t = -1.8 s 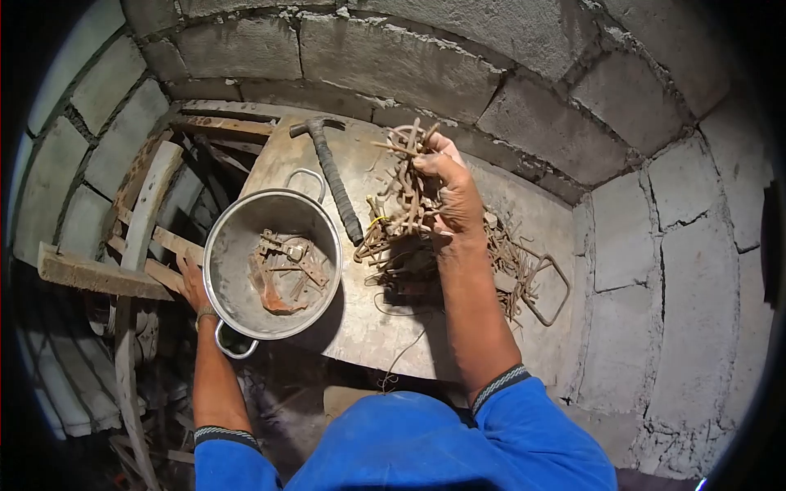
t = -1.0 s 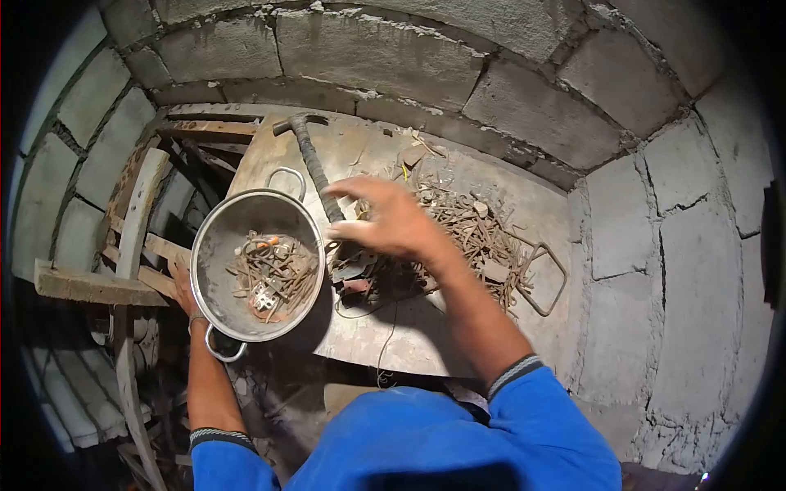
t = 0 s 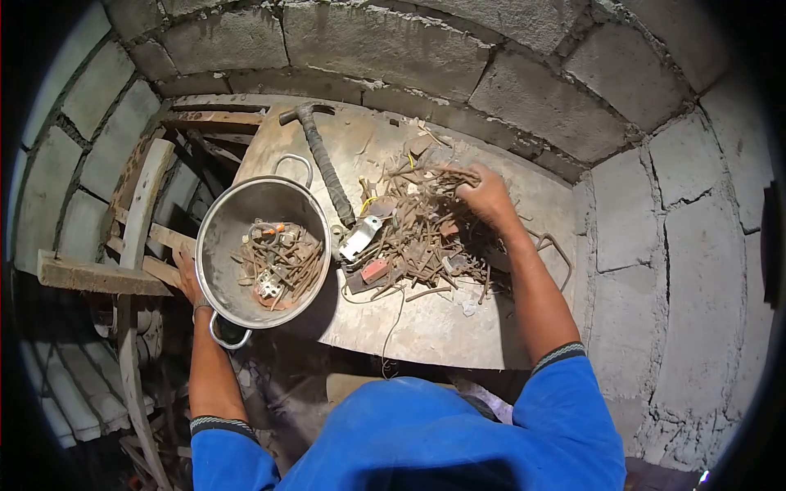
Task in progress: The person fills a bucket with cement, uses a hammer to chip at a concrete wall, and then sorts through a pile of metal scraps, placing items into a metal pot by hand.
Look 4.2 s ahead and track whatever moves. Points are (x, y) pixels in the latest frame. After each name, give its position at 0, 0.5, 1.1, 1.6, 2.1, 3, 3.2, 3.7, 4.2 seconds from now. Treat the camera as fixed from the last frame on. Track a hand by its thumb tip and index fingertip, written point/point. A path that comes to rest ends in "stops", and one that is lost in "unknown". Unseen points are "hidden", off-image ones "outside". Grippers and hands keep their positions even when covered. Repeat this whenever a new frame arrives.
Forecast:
small bunch of bent rusty nails: (445, 178) (344, 167) (279, 249) (279, 249) (279, 249) (279, 249) (279, 249) (279, 249) hidden
rusty flat hinge plate: hidden hidden hidden hidden hidden (438, 226) (460, 199) (279, 204) (273, 272)
right hand: (458, 189)/(461, 177) (334, 189)/(331, 166) (441, 246)/(430, 222) (428, 280)/(430, 237) (431, 282)/(426, 228) (454, 238)/(449, 226) (464, 212)/(468, 205) (297, 233)/(303, 218) (369, 240)/(375, 203)

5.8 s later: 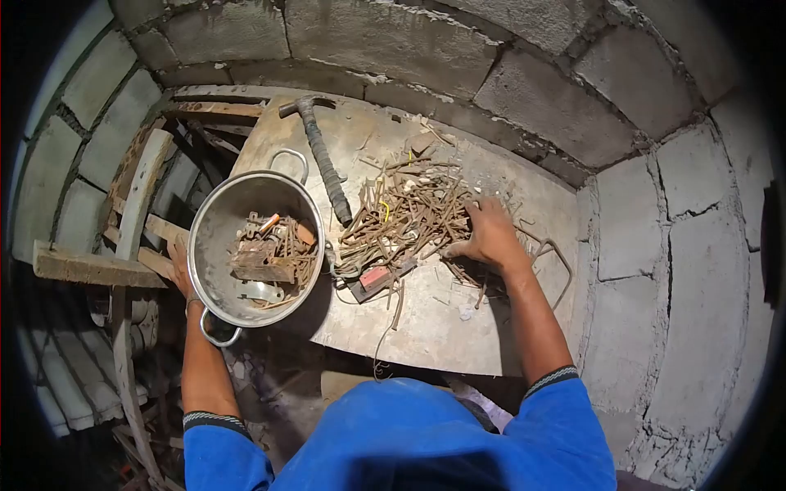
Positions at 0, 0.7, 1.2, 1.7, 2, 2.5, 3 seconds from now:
handful of long rusty nails: (461, 218) (460, 224) (469, 227) (513, 186) (315, 186) (268, 250) (268, 250)
right hand: (450, 249)/(467, 201) (461, 244)/(471, 209) (471, 241)/(475, 210) (502, 213)/(514, 185) (348, 220)/(343, 179) (311, 242)/(309, 200) (476, 289)/(506, 242)

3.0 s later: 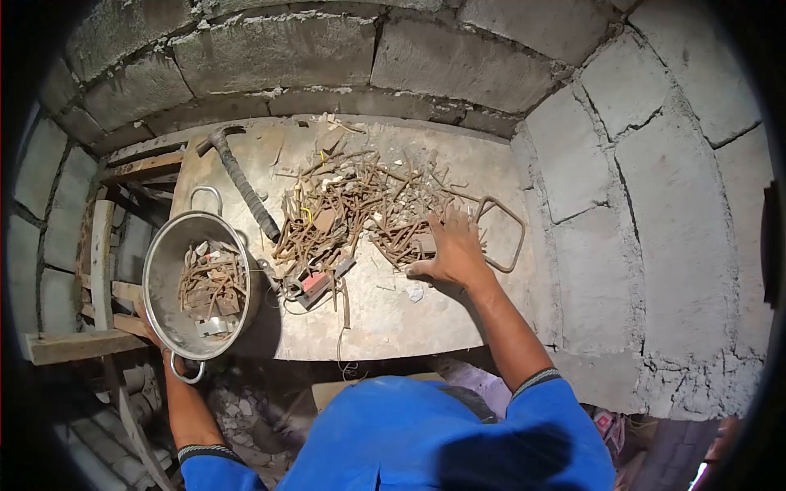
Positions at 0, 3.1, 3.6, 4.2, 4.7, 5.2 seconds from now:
flat metal bar with red piece: (321, 284) (325, 286) (369, 222) (361, 212) (406, 259) (419, 284)
long thin tangled wire: (340, 331) (340, 331) (340, 331) (340, 331) (340, 331) (349, 318)
right hand: (416, 268)/(435, 212) (340, 292)/(322, 261) (360, 228)/(379, 206) (350, 210)/(358, 207) (405, 254)/(405, 250) (425, 287)/(417, 273)

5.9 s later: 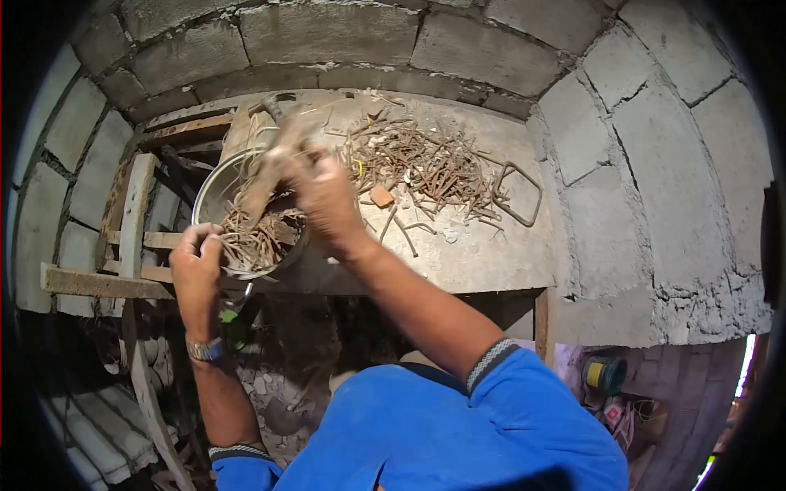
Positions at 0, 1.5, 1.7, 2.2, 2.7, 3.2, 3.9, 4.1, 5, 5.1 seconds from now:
rectangular bent metal loop: (517, 194) (517, 194) (517, 194) (517, 194) (517, 194) (519, 191) (490, 196) (502, 179) (245, 218) (245, 218)
flat metal bar with red piece: (270, 174) (249, 242) stops
long thin tangled wire: (252, 184) (234, 181) stops
single small nail: hidden (376, 224) (375, 220) (390, 268) (356, 305) (213, 334) (174, 286) (175, 294) hidden hidden
left hand: (213, 237)/(220, 234) (209, 332)/(207, 322) (295, 322)/(295, 309) (382, 288)/(392, 264) (356, 312)/(358, 306) (203, 326)/(204, 322) (165, 277)/(169, 275) (167, 287)/(166, 284) (197, 360)/(200, 358) (200, 359)/(202, 357)
right hand: (275, 160)/(276, 154) (381, 227)/(382, 226) (381, 223)/(384, 221) (397, 275)/(393, 266) (410, 273)/(410, 268) (519, 202)/(542, 196) (467, 215)/(481, 206) (523, 168)/(524, 166) (491, 215)/(500, 208) (492, 236)/(500, 230)

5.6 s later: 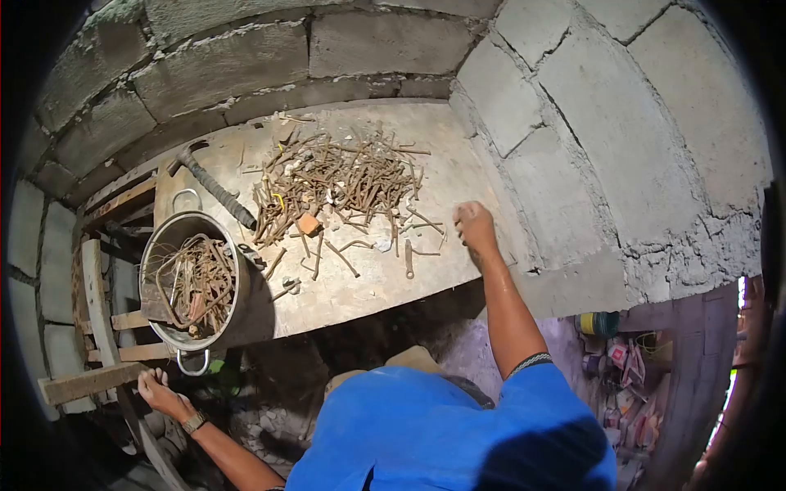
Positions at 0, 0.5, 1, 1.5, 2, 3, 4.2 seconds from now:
claw hammer with wrapped handle: (216, 189) (216, 189) (216, 189) (216, 189) (216, 189) (210, 179) (427, 137)
left hand: (145, 373)/(145, 369) (218, 402)/(220, 400) (240, 413)/(243, 416) (266, 433)/(267, 434) (263, 418)/(257, 414) (312, 418)/(307, 418) (362, 226)/(357, 226)
right hand: (459, 210)/(456, 214) (447, 240)/(453, 241) (453, 230)/(458, 226) (442, 226)/(449, 224) (196, 282)/(200, 256) (231, 197)/(233, 189) (433, 162)/(439, 150)

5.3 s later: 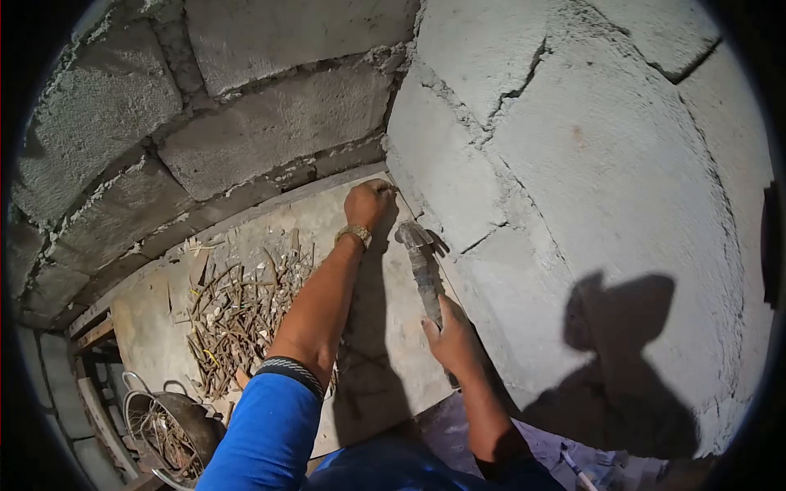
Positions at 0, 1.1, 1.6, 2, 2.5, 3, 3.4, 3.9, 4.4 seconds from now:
claw hammer with wrapped handle: (426, 280) (415, 214) (408, 215) (406, 213) (402, 220) (397, 222) (387, 208) (387, 214) (407, 223)
left hand: (390, 190)/(389, 188) (392, 192)/(386, 188) (365, 219)/(347, 191) (363, 217)/(347, 189) (363, 221)/(346, 192) (361, 211)/(345, 184) (360, 219)/(345, 192) stops
right hand: (426, 318)/(442, 291) (427, 255)/(438, 220) (421, 263)/(430, 231) (416, 256)/(425, 218) (416, 258)/(423, 227) (416, 254)/(420, 220) (405, 249)/(410, 212) (401, 214)/(403, 190) (426, 239)/(433, 220)

